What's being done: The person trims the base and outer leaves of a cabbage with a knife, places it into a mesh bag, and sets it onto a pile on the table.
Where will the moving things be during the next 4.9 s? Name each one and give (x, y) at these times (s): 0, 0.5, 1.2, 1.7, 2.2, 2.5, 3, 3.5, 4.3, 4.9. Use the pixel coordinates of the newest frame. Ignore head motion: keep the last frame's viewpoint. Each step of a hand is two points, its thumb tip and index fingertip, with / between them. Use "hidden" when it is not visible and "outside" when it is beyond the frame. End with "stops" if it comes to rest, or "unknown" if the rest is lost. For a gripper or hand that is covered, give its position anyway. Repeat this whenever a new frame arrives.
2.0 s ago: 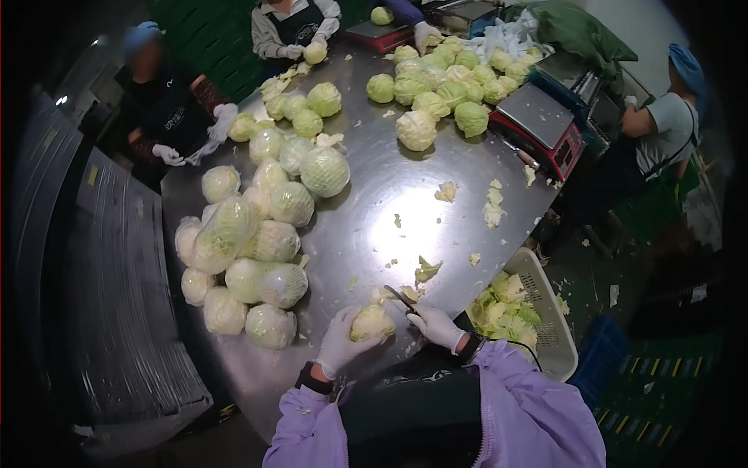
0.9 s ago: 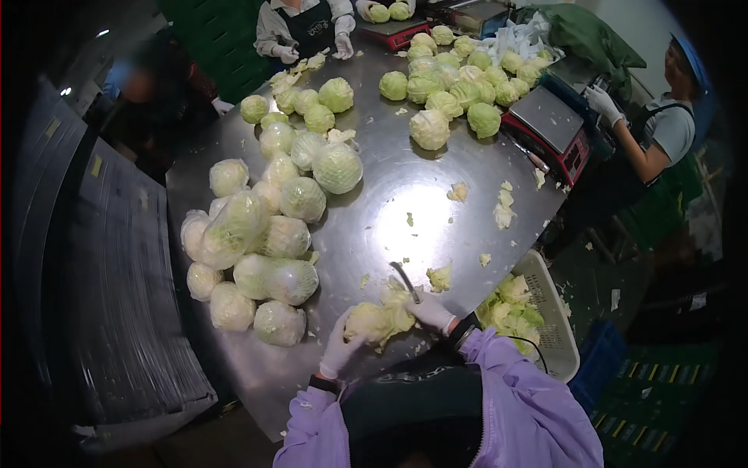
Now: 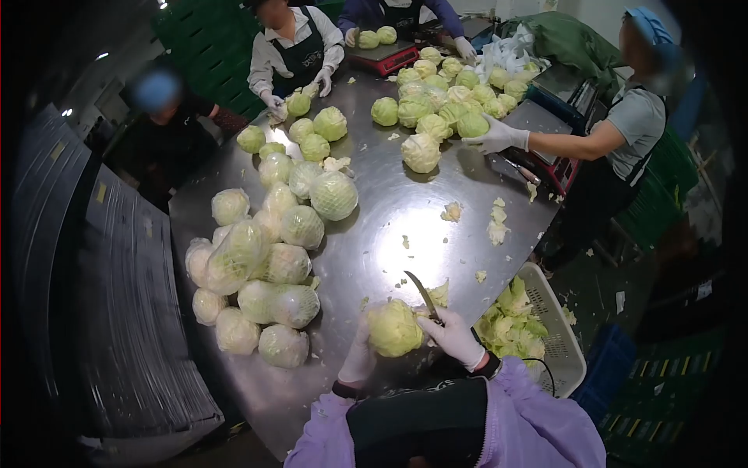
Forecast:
curved knife: (425, 300) (472, 274) (464, 240) (326, 165) (401, 217) (403, 264) (409, 305) (438, 336) (407, 322) (428, 317)
small pale cabbage: (394, 328) (383, 330) (459, 219) (476, 142) stops
large green cabbage: (334, 195) (334, 195) (334, 195) (329, 194) (361, 252) (381, 292) (371, 352) (390, 339) (389, 331) (370, 340)
plastic and white mesh wrapping: (334, 195) (334, 195) (334, 195) (329, 194) (361, 252) (381, 292) (371, 352) (390, 339) (389, 331) (370, 340)
bunch of cabbage leaf scraps: (437, 295) (452, 301) hidden hidden hidden hidden hidden hidden hidden hidden
left hand: (364, 323)/(383, 306) (356, 310)/(399, 307) (389, 304)/(368, 285) (409, 278)/(406, 266) (333, 254)/(335, 251) (370, 303)/(353, 285) (377, 377)/(340, 335) (403, 356)/(372, 317) (400, 332)/(369, 307) (367, 346)/(344, 320)
right hand: (418, 323)/(414, 311) (460, 306)/(455, 303) (479, 209)/(459, 218) (326, 186)/(331, 163) (388, 238)/(395, 222) (397, 270)/(390, 277) (401, 315)/(395, 309) (436, 362)/(436, 348) (419, 339)/(420, 334) (432, 341)/(433, 326)

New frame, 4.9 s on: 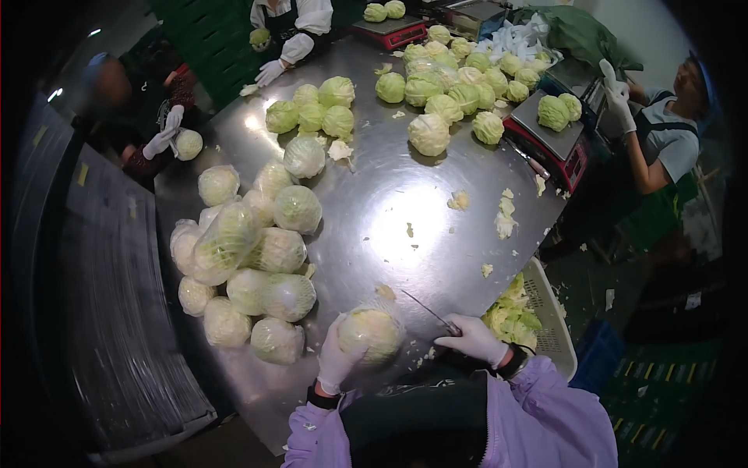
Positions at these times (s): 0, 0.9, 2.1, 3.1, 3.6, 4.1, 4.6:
curved knife: (435, 315) (376, 294) hidden (444, 273) (436, 287) (431, 297) (465, 306)
large green cabbage: (370, 336) (379, 345) (396, 335) (370, 326) (394, 307) (385, 296) (398, 317)
plastic and white mesh wrapping: (370, 336) (379, 338) (388, 320) (391, 316) (524, 354) (529, 346) (529, 346)
left hand: (370, 345)/(345, 316) (380, 360)/(368, 327) (370, 327)/(385, 320) (388, 336)/(396, 322) (393, 321)/(377, 288) (387, 303)/(370, 272) (363, 309)/(396, 306)
right hand: (438, 341)/(440, 325) (382, 343)/(371, 341) (409, 334)/(410, 313) (427, 327)/(422, 311) (519, 313)/(523, 300) (423, 318)/(424, 321) (463, 327)/(458, 313)

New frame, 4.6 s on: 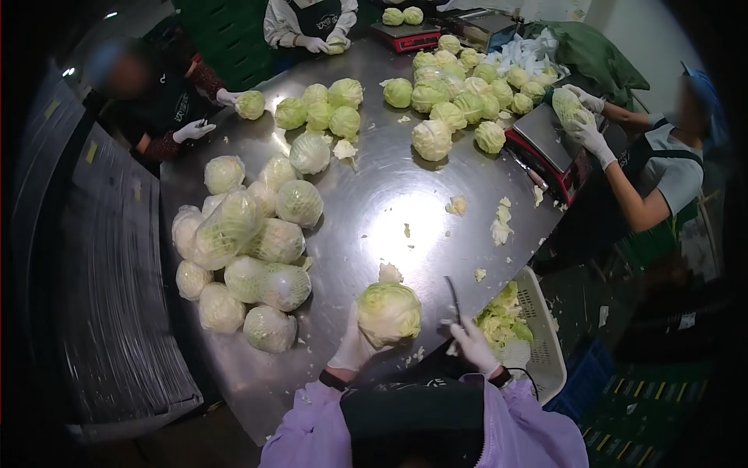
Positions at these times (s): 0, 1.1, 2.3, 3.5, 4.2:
curved knife: (456, 307) (412, 278) (425, 268) (399, 288) (410, 288)
large green cabbage: (389, 312) (401, 302) (389, 319) (384, 313) (374, 331)
bunch of cabbage leaves: hidden hidden (409, 277) (409, 277) (399, 295)
left hand: (356, 301)/(389, 302) (411, 309)/(380, 279) (393, 343)/(361, 302) (396, 329)/(372, 297) (378, 355)/(363, 310)
right hand: (453, 327)/(449, 314) (427, 286)/(423, 278) (432, 276)/(428, 284) (397, 321)/(400, 295) (406, 313)/(413, 287)

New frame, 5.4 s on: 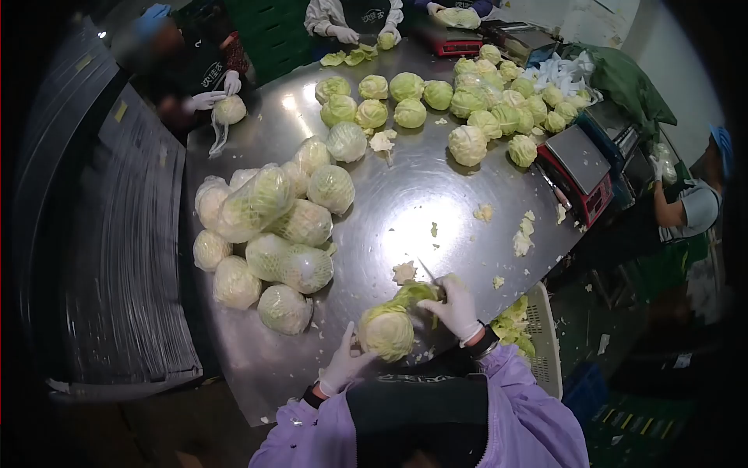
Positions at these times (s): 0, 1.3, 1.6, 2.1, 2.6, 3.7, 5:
curved knife: (432, 278) (421, 276) (430, 264) (451, 262) hidden (423, 276) (415, 255)
large green cabbage: (387, 332) (409, 287) (415, 286) (396, 298) (404, 292) (403, 290) (389, 282)
bunch of cabbage leaves: (418, 296) (484, 276) stops
left hand: (376, 354)/(355, 324) (425, 303)/(394, 268) (426, 306)/(399, 271) (398, 322)/(375, 283) (417, 313)/(389, 278) (407, 313)/(384, 272) (384, 285)/(379, 258)
right hand: (422, 300)/(436, 281) (430, 290)/(434, 268) (436, 277)/(438, 270) (456, 275)/(457, 267) (424, 298)/(434, 275) (422, 299)/(430, 274) (413, 280)/(418, 265)

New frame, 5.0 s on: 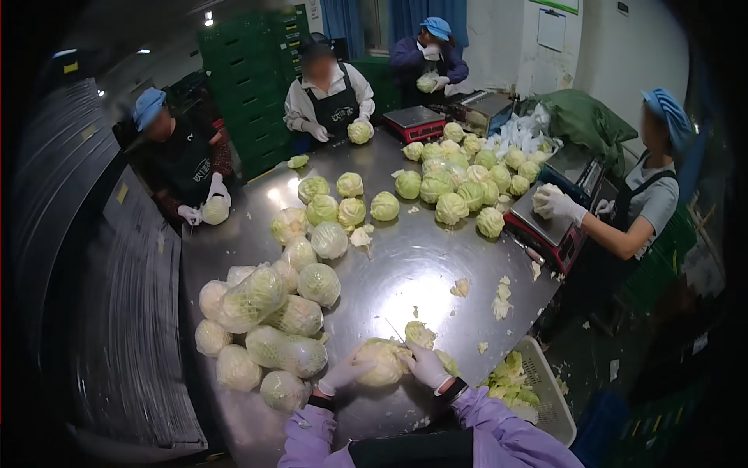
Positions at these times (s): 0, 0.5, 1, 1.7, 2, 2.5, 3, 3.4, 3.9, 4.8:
curved knife: (399, 336) (419, 337) (399, 329) (417, 331) (474, 339) (478, 347) (448, 380) (472, 318) (399, 332) (475, 348)
large green cabbage: (379, 362) (375, 363) (377, 364) (378, 370) (376, 378) (383, 360) (433, 344) (467, 283) (461, 237) (461, 237)
bunch of cabbage leaves: (428, 346) (411, 346) (425, 343) (412, 351) (450, 367) (509, 394) (509, 394) hidden hidden hidden
left hand: (373, 364)/(367, 342) (362, 364)/(363, 341) (391, 365)/(368, 343) (383, 389)/(374, 358) (357, 372)/(368, 364) (356, 349)/(392, 343) (391, 369)/(393, 355) (405, 369)/(404, 352) (391, 395)/(392, 386) (327, 451)/(314, 435)
right hand: (399, 357)/(403, 344) (418, 350)/(412, 359) (390, 358)/(404, 338) (405, 348)/(413, 340) (460, 356)/(470, 349) (470, 366)/(463, 356) (462, 342)/(437, 339) (494, 286)/(470, 283) (400, 350)/(410, 341) (467, 365)/(468, 360)

